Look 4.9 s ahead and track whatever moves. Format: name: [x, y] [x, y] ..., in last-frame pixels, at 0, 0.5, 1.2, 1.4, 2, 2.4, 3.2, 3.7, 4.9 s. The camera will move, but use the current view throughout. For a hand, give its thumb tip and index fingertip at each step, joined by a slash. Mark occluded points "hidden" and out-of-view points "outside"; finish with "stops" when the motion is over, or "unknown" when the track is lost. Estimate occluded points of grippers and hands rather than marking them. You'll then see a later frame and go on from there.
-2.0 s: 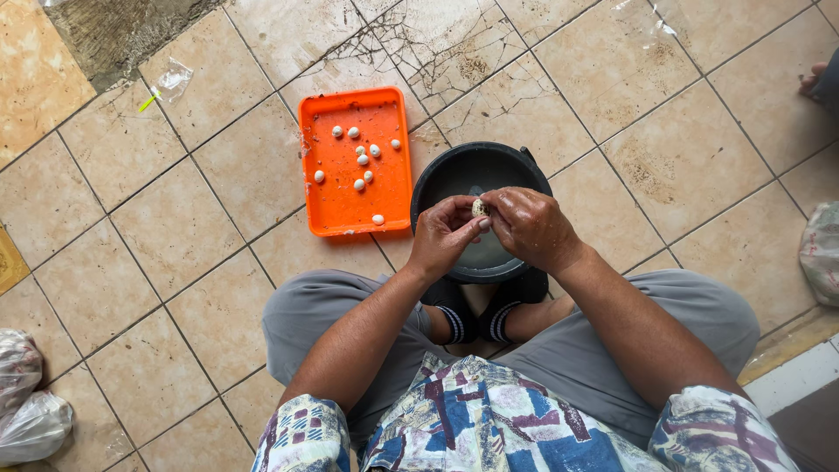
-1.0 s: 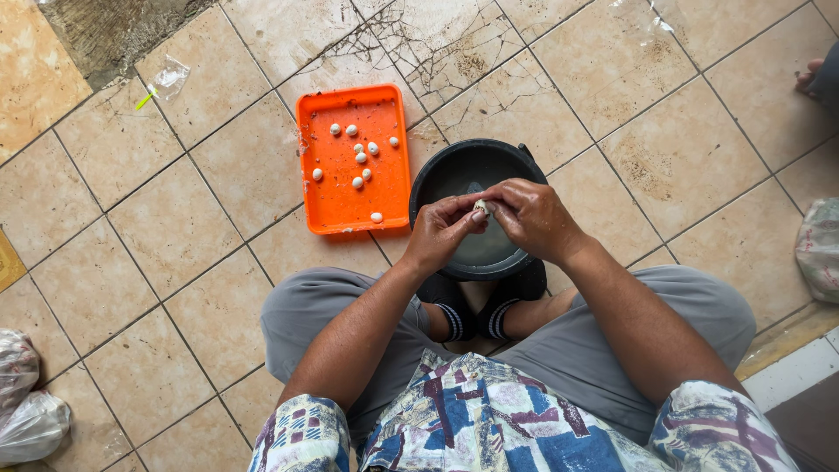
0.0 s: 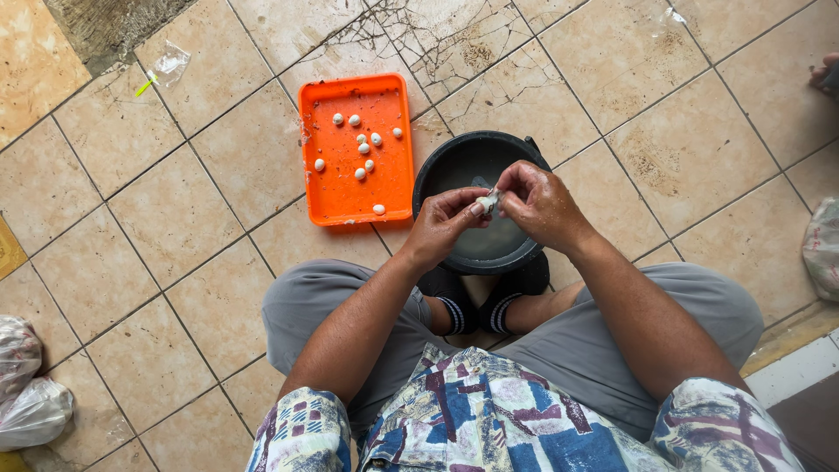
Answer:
small quail egg: [484, 205] [480, 198] [474, 189] [475, 187] [483, 199] [482, 200] [481, 194] [476, 201] [476, 193]
left hand: [481, 206]/[491, 192] [484, 208]/[482, 192] [470, 197]/[473, 179] [476, 200]/[477, 181] [485, 209]/[481, 192] [486, 211]/[479, 194] [476, 202]/[484, 181] [481, 204]/[483, 186] [467, 193]/[478, 180]
right hand: [503, 195]/[499, 193] [489, 195]/[486, 192] [509, 178]/[495, 181] [489, 194]/[486, 185] [493, 195]/[491, 184] [492, 194]/[492, 185] [500, 193]/[502, 188] [492, 206]/[491, 196] [486, 199]/[481, 192]

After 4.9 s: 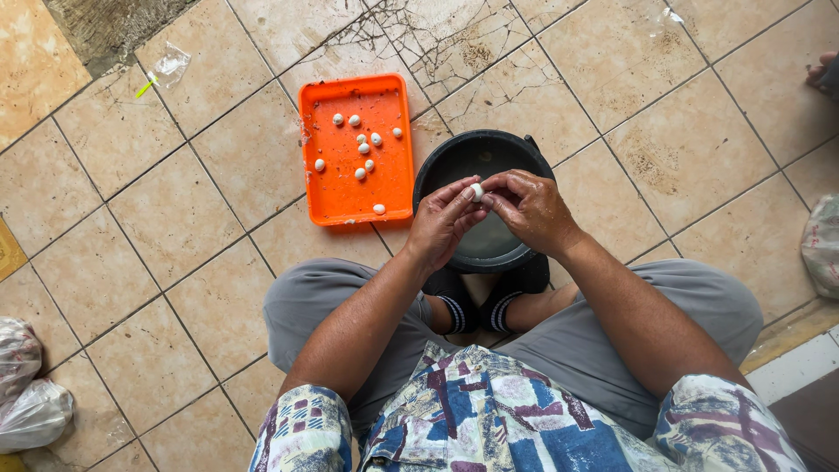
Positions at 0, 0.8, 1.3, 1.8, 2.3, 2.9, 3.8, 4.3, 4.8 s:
left hand: [467, 191]/[478, 179] [478, 197]/[487, 188] [475, 197]/[480, 186] [471, 191]/[481, 182] [488, 209]/[486, 187] [492, 206]/[491, 184] [466, 180]/[474, 166] [475, 189]/[479, 178] [480, 193]/[481, 176]
right hand: [486, 197]/[482, 190] [496, 191]/[496, 184] [494, 193]/[498, 184] [509, 181]/[504, 180] [486, 203]/[486, 194] [496, 187]/[494, 182] [497, 181]/[500, 165] [494, 187]/[489, 182] [491, 191]/[489, 184]

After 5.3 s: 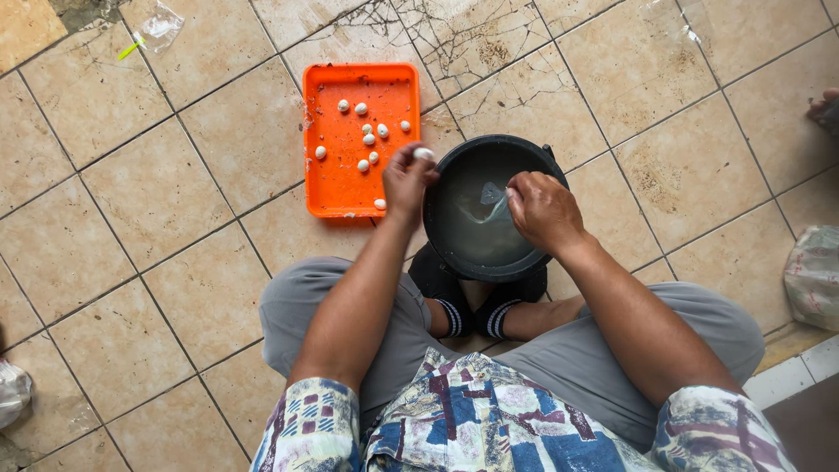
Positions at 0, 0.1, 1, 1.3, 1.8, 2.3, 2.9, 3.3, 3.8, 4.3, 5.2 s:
small quail egg: [423, 155] [372, 157] [398, 193] stops
left hand: [433, 144]/[427, 131] [377, 144]/[368, 136] [493, 189]/[500, 179] [480, 210]/[481, 206] [490, 233]/[488, 212] [498, 225]/[502, 200] [500, 229]/[505, 209] [498, 231]/[502, 210] [500, 227]/[503, 207] [503, 226]/[505, 207] [502, 203]/[499, 192]
right hand: [509, 190]/[513, 189] [484, 209]/[483, 204] [477, 192]/[475, 192] [493, 211]/[477, 211] [524, 231]/[507, 214] [538, 209]/[538, 205] [544, 204]/[537, 197] [541, 201]/[538, 200] [545, 195]/[533, 183] [546, 191]/[536, 182] [511, 198]/[511, 184]

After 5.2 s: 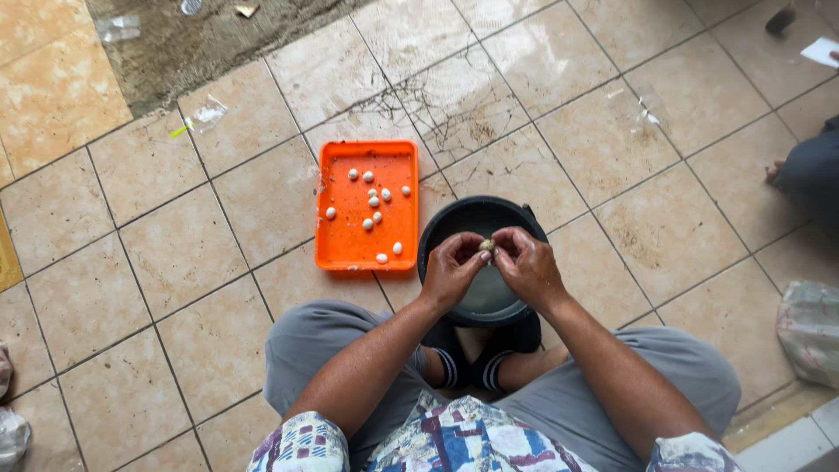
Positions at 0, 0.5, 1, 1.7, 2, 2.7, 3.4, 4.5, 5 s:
left hand: [489, 254]/[487, 245] [475, 248]/[487, 237] [477, 250]/[487, 241] [485, 263]/[493, 248] [480, 254]/[487, 239] [482, 258]/[491, 242] [485, 258]/[488, 252] [469, 245]/[477, 242] [478, 256]/[480, 248]

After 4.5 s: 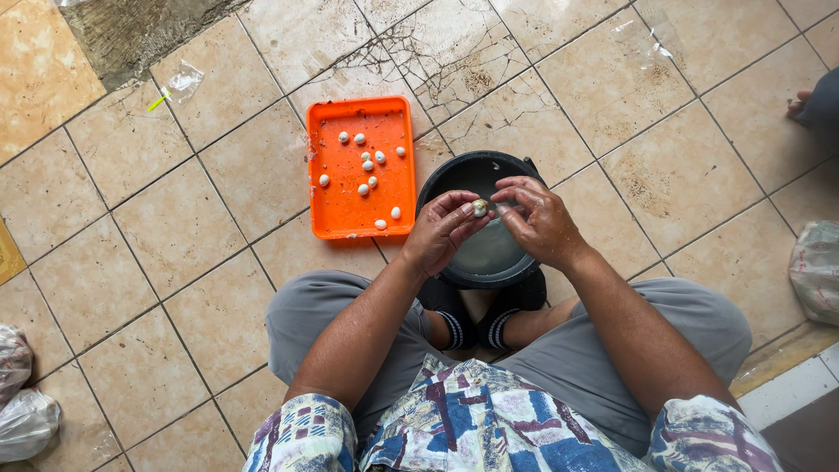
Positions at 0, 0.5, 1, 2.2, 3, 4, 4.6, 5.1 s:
left hand: [469, 204]/[477, 200] [479, 215]/[481, 207] [477, 215]/[485, 205] [481, 219]/[483, 206] [480, 220]/[485, 208] [485, 224]/[491, 212] [469, 208]/[476, 196] [482, 221]/[482, 204]

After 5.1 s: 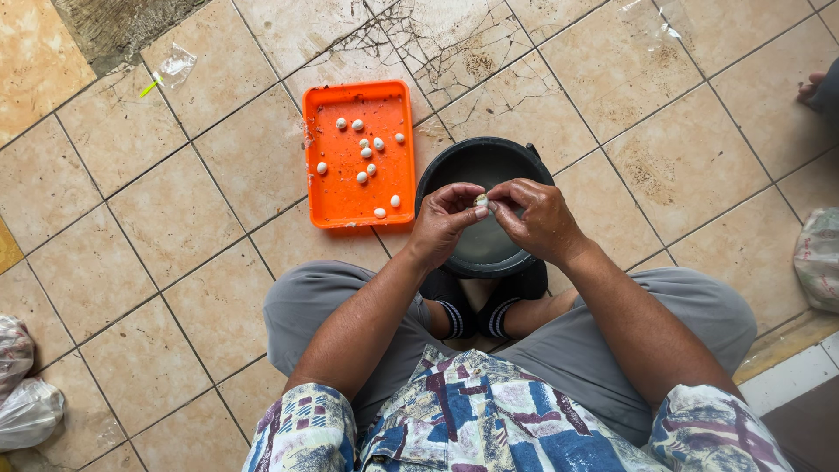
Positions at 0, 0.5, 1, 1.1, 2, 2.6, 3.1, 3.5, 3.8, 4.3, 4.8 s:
small quail egg: [481, 202] [484, 199] [482, 199] [480, 197] [481, 195] [484, 203] [486, 203] [487, 200] [481, 194] [454, 178] hidden
left hand: [483, 210]/[483, 192] [476, 201]/[482, 188] [481, 202]/[490, 188] [480, 202]/[489, 188] [478, 196]/[490, 186] [488, 208]/[493, 193] [491, 211]/[493, 194] [479, 201]/[497, 188] [470, 194]/[491, 185] [453, 169]/[462, 168] [355, 148]/[327, 165]
right hand: [492, 204]/[491, 197] [500, 201]/[499, 191] [520, 182]/[514, 178] [515, 183]/[510, 178] [508, 189]/[499, 183] [495, 198]/[493, 184] [496, 198]/[495, 184] [502, 191]/[503, 179] [503, 188]/[502, 179] [514, 179]/[508, 174] [470, 199]/[470, 201]

